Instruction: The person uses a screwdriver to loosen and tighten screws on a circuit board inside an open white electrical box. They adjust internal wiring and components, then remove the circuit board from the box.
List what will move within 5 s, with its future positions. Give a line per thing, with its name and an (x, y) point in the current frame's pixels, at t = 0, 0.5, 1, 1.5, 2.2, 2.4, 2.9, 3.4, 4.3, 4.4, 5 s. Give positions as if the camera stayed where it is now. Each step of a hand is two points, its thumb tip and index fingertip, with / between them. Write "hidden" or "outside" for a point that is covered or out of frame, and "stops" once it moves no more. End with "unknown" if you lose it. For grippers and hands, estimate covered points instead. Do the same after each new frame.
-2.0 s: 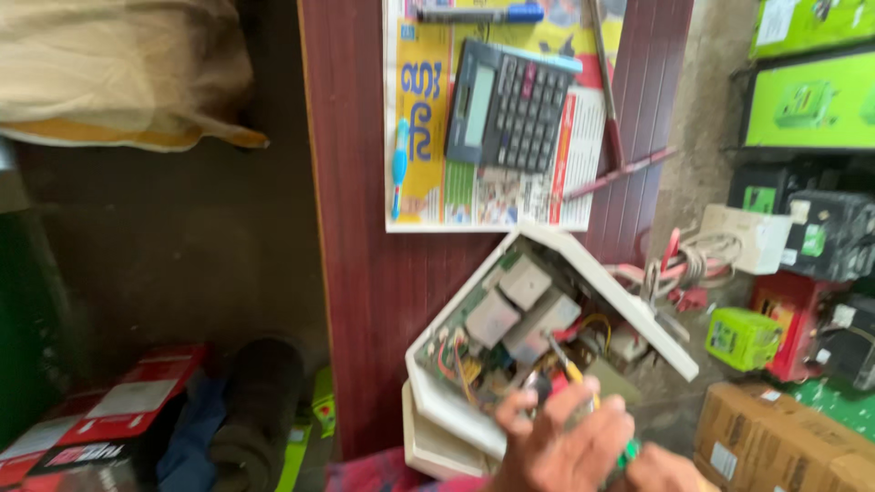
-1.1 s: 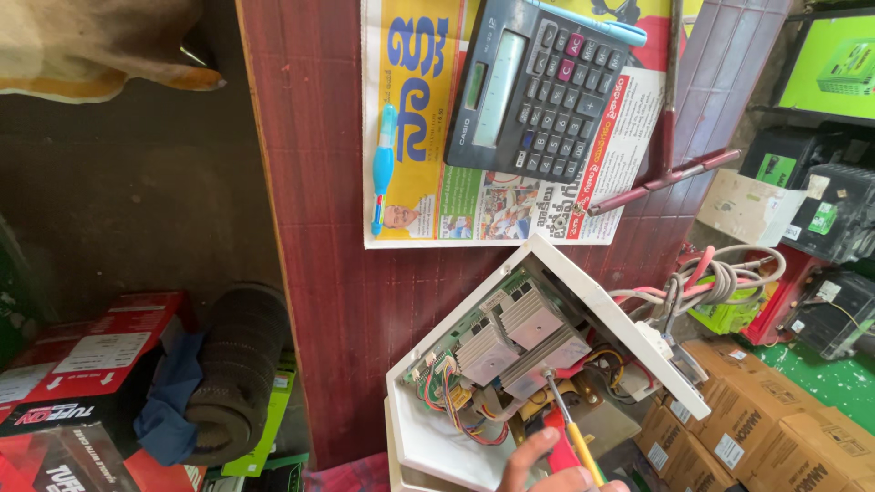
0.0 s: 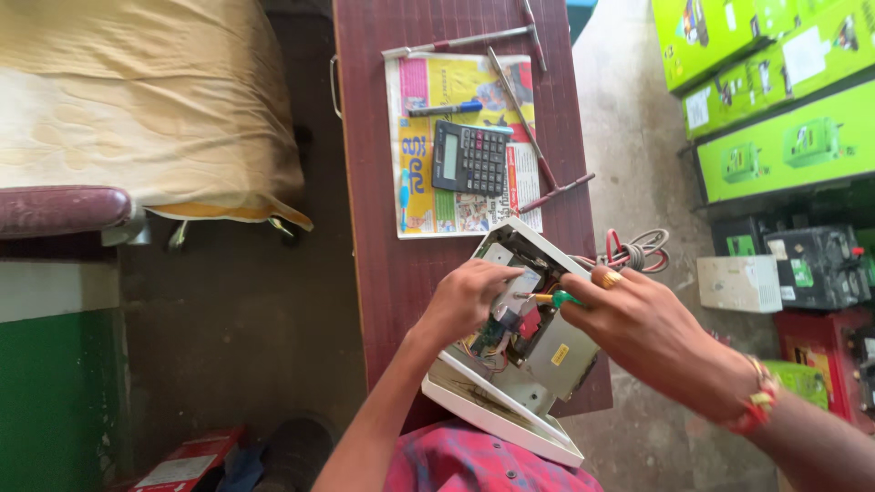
green-handled screwdriver: (555, 298) (558, 309) (563, 314) (560, 318) (565, 310) (566, 320) (565, 316) (567, 307) (567, 304) (573, 307) (583, 301)
left hand: (499, 292)/(521, 270) (524, 300)/(539, 290) (526, 303)/(535, 295) (525, 303)/(533, 295) (521, 304)/(538, 295) (522, 304)/(534, 297) (525, 301)/(529, 293) (523, 302)/(529, 292) (522, 305)/(528, 292) (519, 304)/(527, 290) (509, 296)/(516, 294)
right hand: (596, 325)/(570, 310) (565, 326)/(569, 283) (587, 327)/(585, 299) (582, 337)/(579, 308) (597, 329)/(588, 300) (595, 343)/(577, 325) (592, 344)/(583, 310) (583, 338)/(583, 309) (551, 314)/(563, 292) (540, 306)/(554, 297) (548, 302)/(550, 293)

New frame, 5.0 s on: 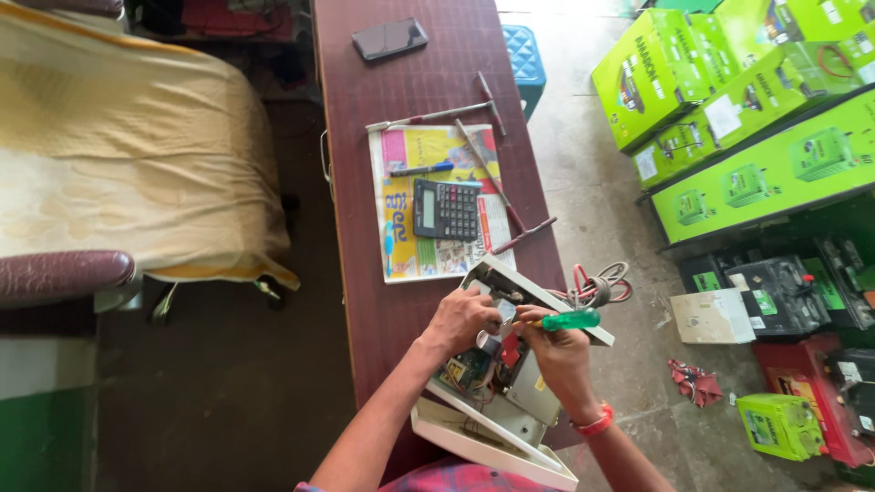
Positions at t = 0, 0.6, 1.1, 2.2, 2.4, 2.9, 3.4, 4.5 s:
green-handled screwdriver: (554, 321) (560, 323) (655, 332) (528, 319) (494, 324) (513, 320) (523, 315) (479, 249)
left hand: (490, 329)/(495, 326) (494, 330)/(491, 327) (473, 270)/(471, 270) (464, 330)/(468, 315) (465, 332)/(466, 317) (459, 331)/(458, 318) (442, 346)/(437, 328) (419, 342)/(413, 328)
right hand: (522, 327)/(522, 319) (522, 326)/(521, 317) (593, 317)/(594, 309) (530, 336)/(528, 327) (512, 332)/(510, 320) (528, 328)/(533, 309) (529, 329)/(537, 315) (479, 249)/(471, 241)

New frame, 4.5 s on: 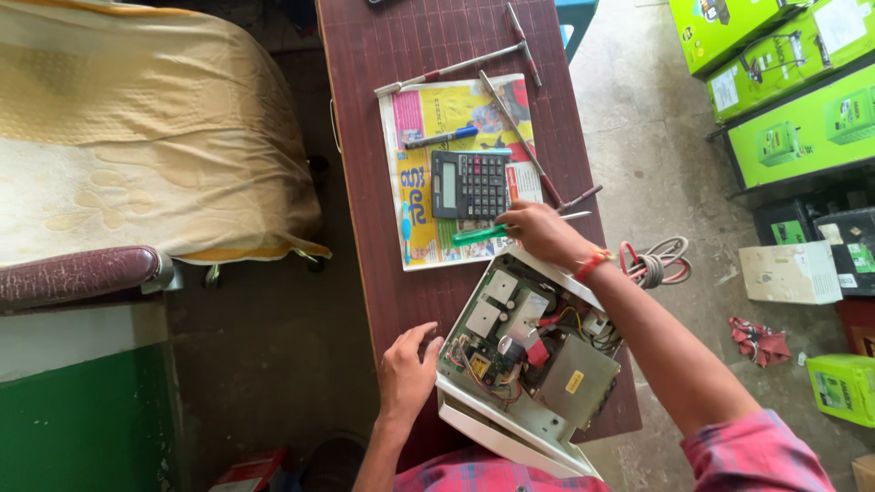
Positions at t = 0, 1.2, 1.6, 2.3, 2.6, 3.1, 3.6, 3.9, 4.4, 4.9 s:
green-handled screwdriver: (506, 230) (467, 231) stops
T-handle socket wrench: (458, 67) (465, 49) (542, 57) (656, 348) (612, 330) (591, 326) (635, 362) (615, 348) (594, 323) (580, 323)
open white electrical box: (533, 355) (533, 355) (533, 355) (533, 355) (533, 355) (533, 355) (533, 355) (533, 355) (540, 335) (538, 311)
left hand: (438, 339)/(432, 324) (404, 72)/(401, 75) (449, 117)/(457, 112) (567, 330)/(577, 313) (538, 344)/(519, 323) (532, 356)/(516, 314) (525, 340)/(525, 315) (524, 331)/(525, 314) (523, 277)/(512, 269) (490, 295)/(484, 251)
right hand: (505, 231)/(496, 221) (685, 332)/(689, 317) (693, 285)/(717, 264) (750, 391)/(781, 358) (699, 381)/(706, 342) (668, 368)/(666, 326) (640, 401)/(618, 363) (642, 375)/(643, 333) (607, 341)/(623, 325) (579, 329)/(610, 338)

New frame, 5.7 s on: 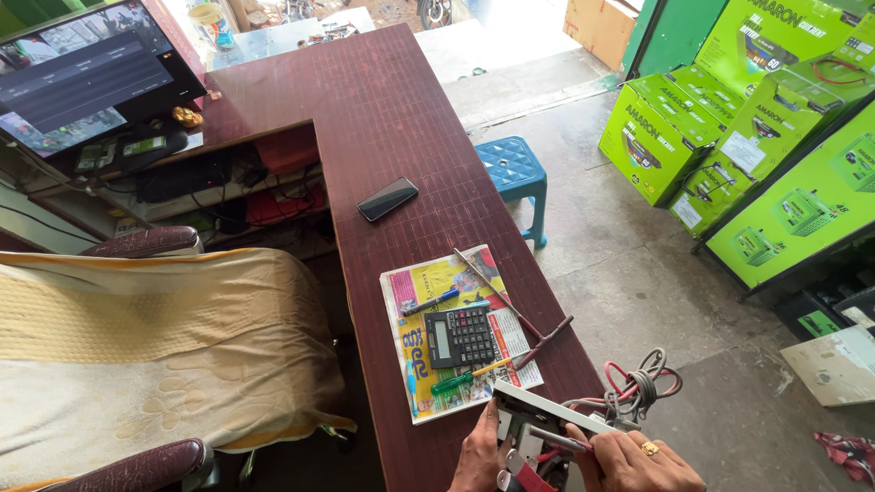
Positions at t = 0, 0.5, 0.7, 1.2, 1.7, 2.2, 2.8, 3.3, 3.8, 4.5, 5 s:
T-handle socket wrench: (561, 440) (576, 456) (578, 452) (589, 464) (597, 448) (608, 438) (595, 441) (606, 443) (609, 451) stops
open white electrical box: (554, 448) (551, 452) (549, 454) (561, 467) (562, 490) stops
left hand: (509, 434)/(492, 393) (508, 436)/(489, 393) (510, 442)/(486, 396) (517, 420)/(512, 398) (584, 476)/(581, 457) (603, 466)/(601, 454) (602, 449)/(603, 440) (600, 454)/(601, 439) (604, 466)/(603, 445) (595, 472)/(607, 457) (592, 471)/(613, 451)
right hand: (574, 435)/(603, 454) (551, 480)/(601, 484) (562, 466)/(580, 446) (566, 476)/(579, 474) (621, 443)/(603, 414) (600, 441)/(586, 390) (615, 463)/(652, 421) outside/(589, 435) (777, 456)/(740, 446) (576, 472)/(568, 442) (577, 467)/(572, 452)

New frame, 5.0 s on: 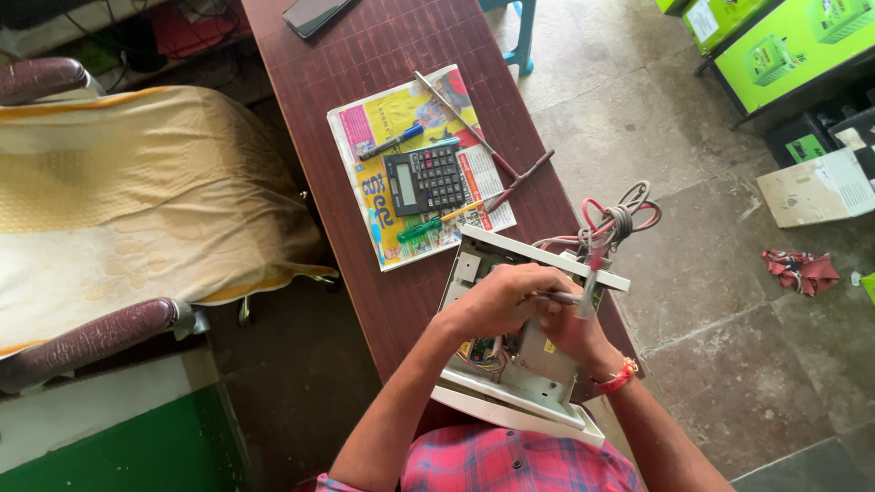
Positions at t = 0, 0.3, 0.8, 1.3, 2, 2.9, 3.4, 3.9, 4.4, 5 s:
green-handled screwdriver: (442, 220) (442, 220) (442, 220) (442, 220) (442, 220) (442, 220) (442, 220) (442, 220) (447, 217) (417, 213)
T-handle socket wrench: (571, 297) (577, 298) (623, 291) (670, 263) (550, 144) (607, 110) (445, 105) (450, 119) (457, 140) (457, 140)
left hand: (551, 310)/(574, 292) (547, 293)/(573, 283) (498, 252)/(504, 243) (489, 244)/(492, 234) (405, 282)/(407, 275) (430, 263)/(433, 255) (415, 288)/(417, 281) (430, 303)/(429, 294) (415, 303)/(412, 295) (409, 338)/(408, 330)
right hand: (536, 305)/(533, 292) (542, 299)/(539, 288) (552, 283)/(554, 272) (575, 258)/(578, 249) (500, 159)/(501, 156) (558, 139)/(558, 144) (472, 134)/(482, 144) (477, 149)/(485, 147) (457, 209)/(455, 200) (417, 218)/(408, 208)

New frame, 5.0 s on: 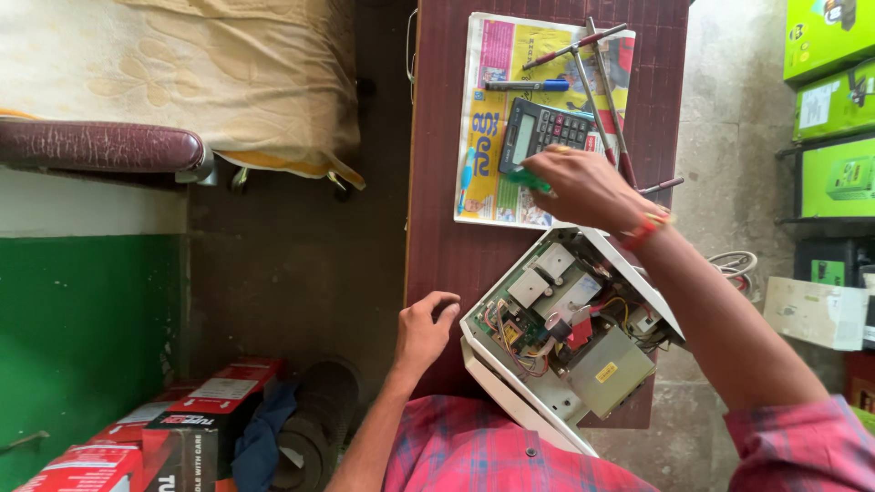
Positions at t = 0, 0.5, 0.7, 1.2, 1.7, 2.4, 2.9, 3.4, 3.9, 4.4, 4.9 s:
green-handled screwdriver: (540, 184) (641, 247) (614, 238) (594, 228) (591, 230) (588, 231) (571, 235) (554, 232) (567, 233) (579, 231) (581, 224)
open white electrical box: (567, 335) (572, 327) (566, 333) (562, 329) (556, 325) (553, 321) (544, 327) (544, 327) (544, 327) (544, 327) (558, 320)
left hand: (455, 304)/(454, 294) (534, 292)/(524, 262) (545, 282)/(537, 257) (543, 284)/(535, 263) (543, 283)/(534, 264) (539, 256)/(538, 247) (585, 249)/(594, 241) (593, 255)/(591, 245) (593, 251)/(592, 243) (597, 252)/(594, 238) (533, 239)/(550, 235)
right hand: (532, 188)/(527, 173) (654, 248)/(737, 224) (632, 250)/(689, 224) (612, 244)/(658, 212) (605, 236)/(644, 217) (625, 240)/(643, 225) (611, 263)/(593, 234) (600, 261)/(596, 224) (609, 252)/(608, 218) (615, 247)/(624, 208) (606, 249)/(600, 226)

